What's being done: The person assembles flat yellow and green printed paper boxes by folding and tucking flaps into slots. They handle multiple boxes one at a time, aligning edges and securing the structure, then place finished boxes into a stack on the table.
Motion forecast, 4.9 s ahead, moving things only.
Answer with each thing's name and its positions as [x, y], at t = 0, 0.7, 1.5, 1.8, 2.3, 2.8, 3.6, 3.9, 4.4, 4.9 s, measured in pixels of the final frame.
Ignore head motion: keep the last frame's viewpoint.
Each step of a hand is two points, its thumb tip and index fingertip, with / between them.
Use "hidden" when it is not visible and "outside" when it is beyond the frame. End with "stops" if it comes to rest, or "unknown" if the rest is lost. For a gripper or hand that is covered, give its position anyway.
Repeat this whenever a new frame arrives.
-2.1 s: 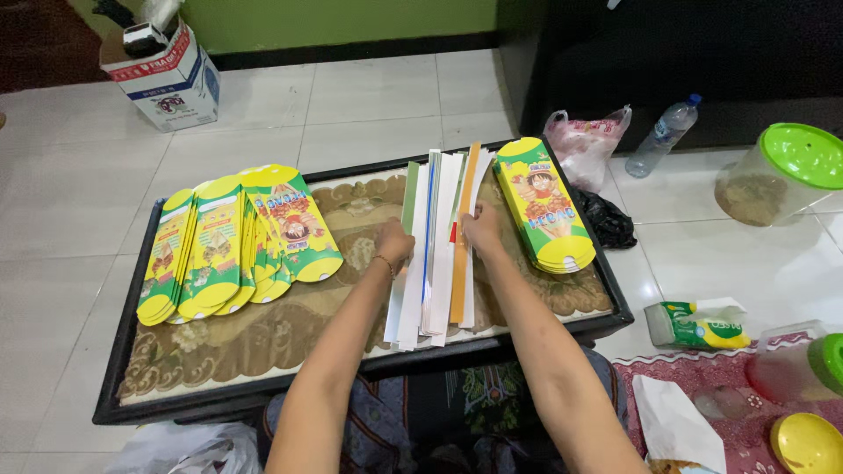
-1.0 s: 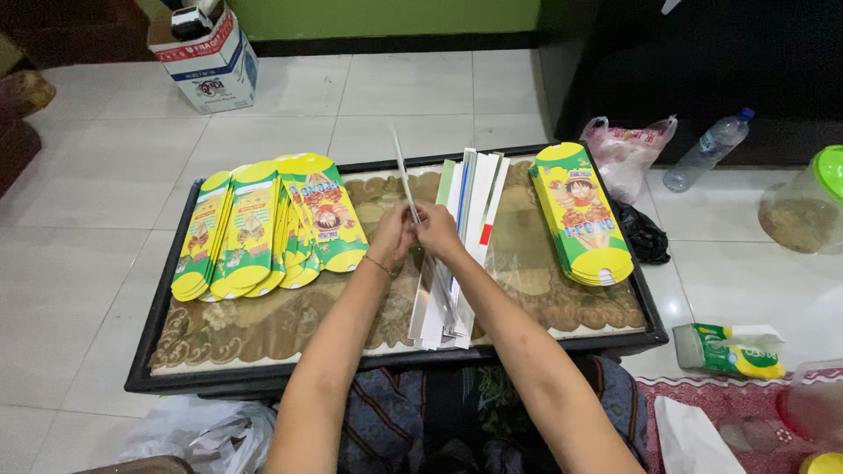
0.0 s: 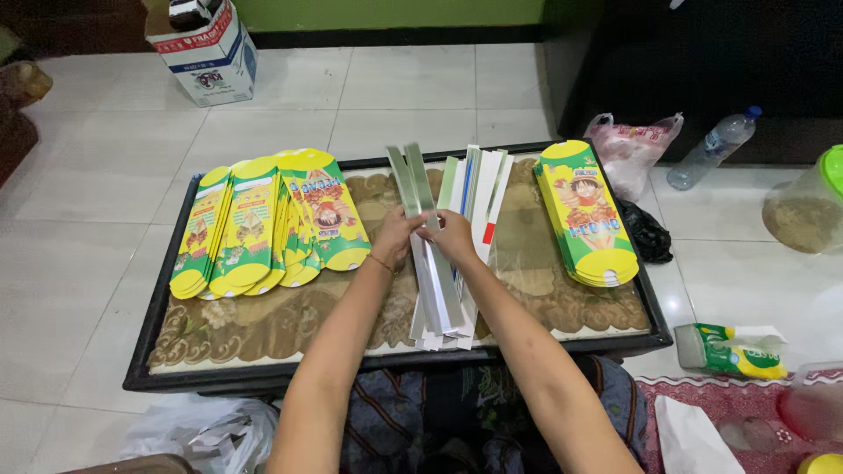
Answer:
bundle of long paper strips: [439, 244] [455, 247] stops
left hand: [425, 215]/[424, 208] [442, 206]/[449, 218] [452, 227]/[445, 214] [439, 225]/[423, 211] [444, 229]/[438, 226] [448, 223]/[435, 212] [446, 231]/[449, 224] [440, 235]/[440, 238] [447, 241]/[442, 241] [456, 229]/[456, 224]
right hand: [421, 234]/[428, 220] [438, 226]/[436, 232] [467, 236]/[475, 229] [471, 229]/[481, 219] [464, 227]/[478, 222] [463, 220]/[473, 213] [447, 227]/[455, 218] [444, 227]/[462, 210] [447, 225]/[460, 217] [444, 218]/[449, 210]

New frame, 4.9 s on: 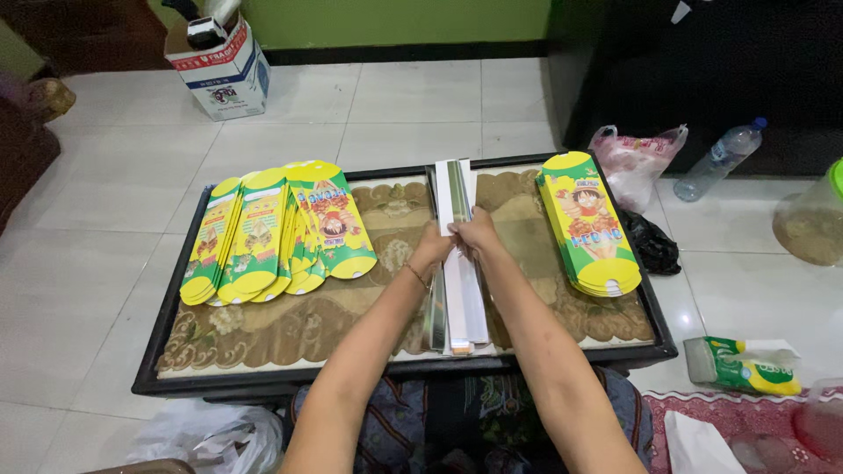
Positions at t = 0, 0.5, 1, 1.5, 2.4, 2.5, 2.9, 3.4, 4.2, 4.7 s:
flat yellow-green kebab box: [335, 220] [335, 220] [335, 220] [335, 220] [329, 211] [330, 212] [338, 214] [356, 223] [314, 185] [291, 202]
left hand: [461, 235]/[462, 230] [452, 242]/[449, 235] [453, 241]/[435, 240] [414, 242]/[399, 222] [333, 246]/[321, 225] [334, 249]/[323, 228] [336, 239]/[320, 210] [341, 224]/[338, 214] [308, 205]/[306, 203] [301, 232]/[286, 219]
right hand: [450, 224]/[455, 217] [451, 236]/[462, 226] [456, 240]/[468, 232] [417, 233]/[430, 214] [351, 244]/[360, 215] [354, 245]/[363, 216] [366, 223]/[369, 215] [376, 207]/[369, 194] [351, 220]/[353, 218] [346, 221]/[350, 216]

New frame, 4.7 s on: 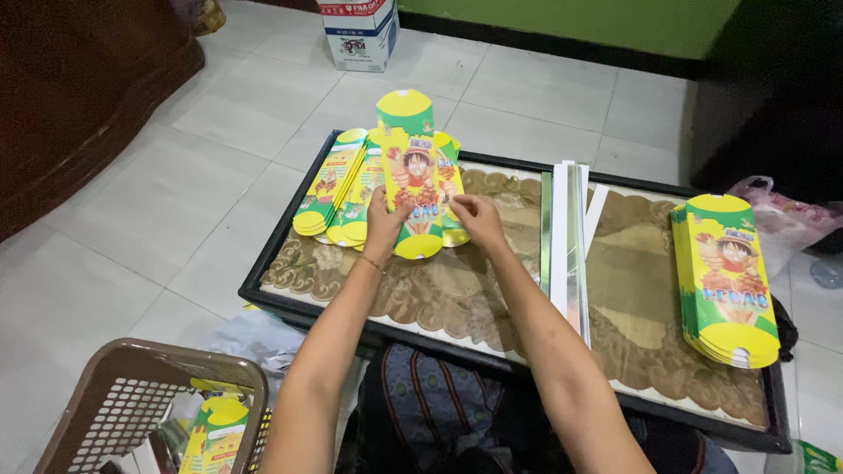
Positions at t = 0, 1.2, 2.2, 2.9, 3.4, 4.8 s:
flat yellow-green kebab box: [412, 174] [391, 197] [435, 179] [472, 220] [466, 189] [634, 269]
flat yellow-green kebab box: [449, 184] [443, 177] [475, 200] [478, 218] [469, 186] [640, 271]
left hand: [412, 204]/[400, 188] [392, 219]/[382, 206] [419, 212]/[422, 197] [465, 234]/[470, 219] [457, 207]/[457, 194] [616, 285]/[608, 274]
right hand: [453, 205]/[456, 202] [454, 220]/[475, 207] [498, 145]/[514, 131] [495, 152]/[521, 140] [479, 183]/[496, 165] [633, 274]/[653, 264]

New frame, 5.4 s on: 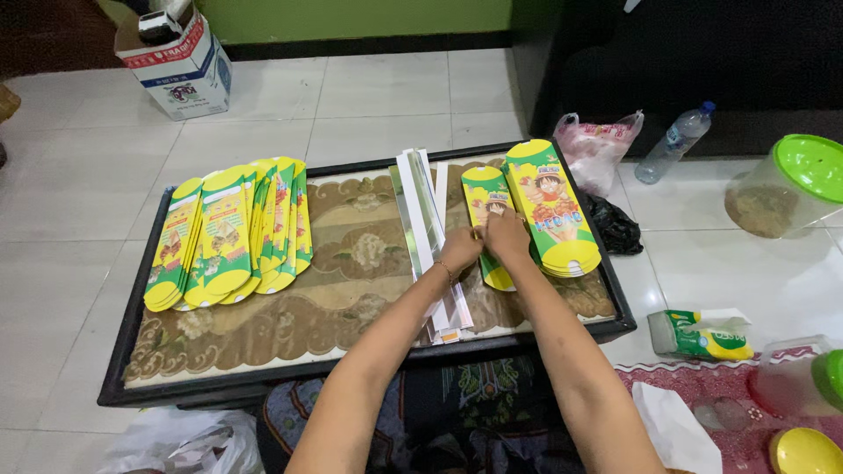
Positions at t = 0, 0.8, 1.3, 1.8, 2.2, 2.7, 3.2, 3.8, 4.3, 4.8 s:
flat yellow-green kebab box: [225, 232] [225, 232] [225, 232] [225, 232] [224, 225] [218, 224] [240, 218] [241, 231] [164, 251] [152, 258]
left hand: [482, 239]/[476, 238] [460, 236]/[459, 218] [319, 240]/[303, 221] [261, 272]/[220, 253] [250, 272]/[227, 259] [215, 254]/[214, 246] [176, 214]/[120, 199] [232, 256]/[220, 236] [151, 266]/[137, 254] [139, 278]/[126, 267]
right hand: [477, 230]/[491, 221] [465, 215]/[469, 206] [345, 231]/[341, 215] [268, 265]/[258, 242] [265, 267]/[248, 242] [258, 234]/[235, 201] [255, 211]/[254, 204] [249, 219]/[249, 222] [260, 263]/[245, 249] [246, 261]/[231, 257]

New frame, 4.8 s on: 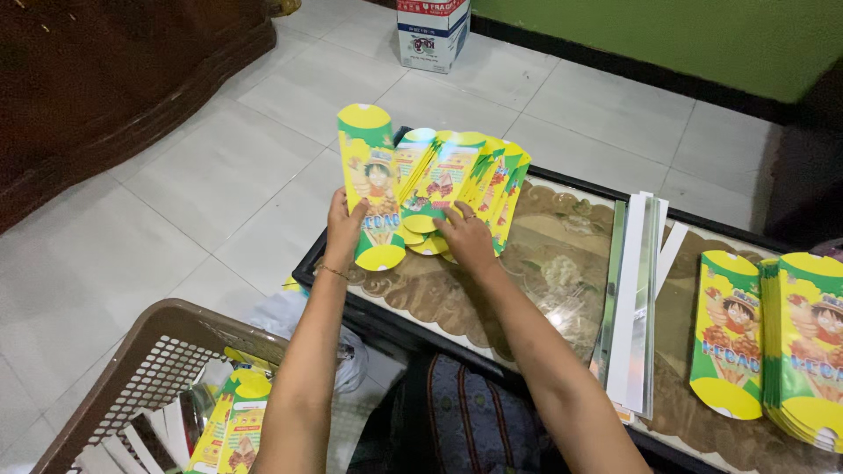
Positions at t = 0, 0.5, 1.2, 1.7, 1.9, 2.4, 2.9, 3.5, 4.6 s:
flat yellow-green kebab box: [373, 187] [366, 159] [470, 199] [472, 220] [453, 214] [429, 220] hidden hidden hidden
flat yellow-green kebab box: [445, 182] [469, 169] [497, 217] [482, 224] [461, 216] [430, 219] [384, 185] [406, 209] [502, 217]
flat yellow-green kebab box: hidden hidden hidden hidden hidden hidden [503, 199] [487, 201] [601, 198]
left hand: [365, 201]/[360, 187] [367, 181]/[356, 166] [458, 215]/[459, 200] [464, 232]/[456, 213] [441, 222]/[436, 209] [418, 225]/[418, 217] [369, 178]/[377, 182] [393, 196]/[382, 183] [485, 207]/[481, 209]
right hand: [448, 230]/[438, 220] [511, 154]/[508, 149] [555, 160]/[546, 158] [510, 194]/[515, 185] [468, 225]/[483, 207] [437, 229]/[447, 209] [493, 207]/[523, 198] [479, 216]/[513, 195] [609, 226]/[622, 222]

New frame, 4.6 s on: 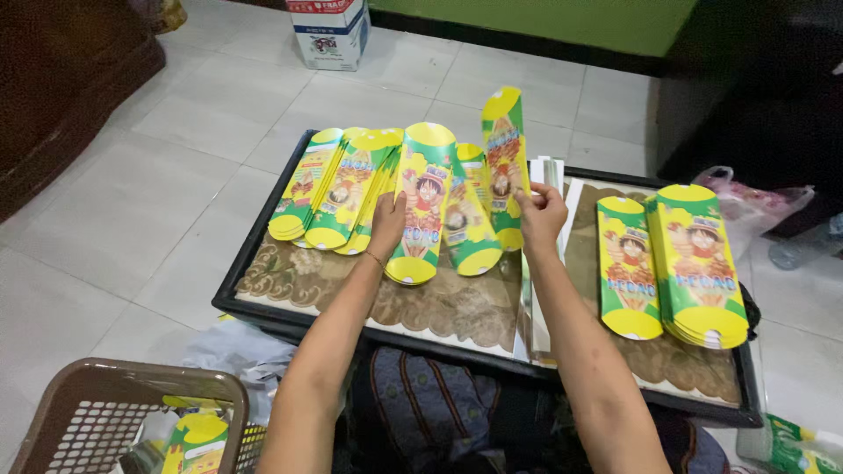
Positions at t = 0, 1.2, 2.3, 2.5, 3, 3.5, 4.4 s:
flat yellow-green kebab box: [506, 169] [453, 218] [458, 222] [460, 223] [489, 215] [532, 217] [533, 227]
bunch of flat yellow-green kebab boxes: [353, 188] [353, 188] [353, 192] [352, 190] [379, 202] [456, 241] [439, 238]
left hand: [403, 196]/[401, 198] [433, 210]/[438, 213] [373, 215]/[375, 196] [370, 211]/[372, 190] [402, 228]/[399, 201] [479, 276]/[478, 262] [467, 280]/[428, 218]
right hand: [517, 193]/[528, 187] [453, 228]/[461, 213] [455, 235]/[464, 215] [456, 235]/[464, 215] [483, 227]/[492, 212] [524, 231]/[535, 215] [526, 240]/[538, 224]

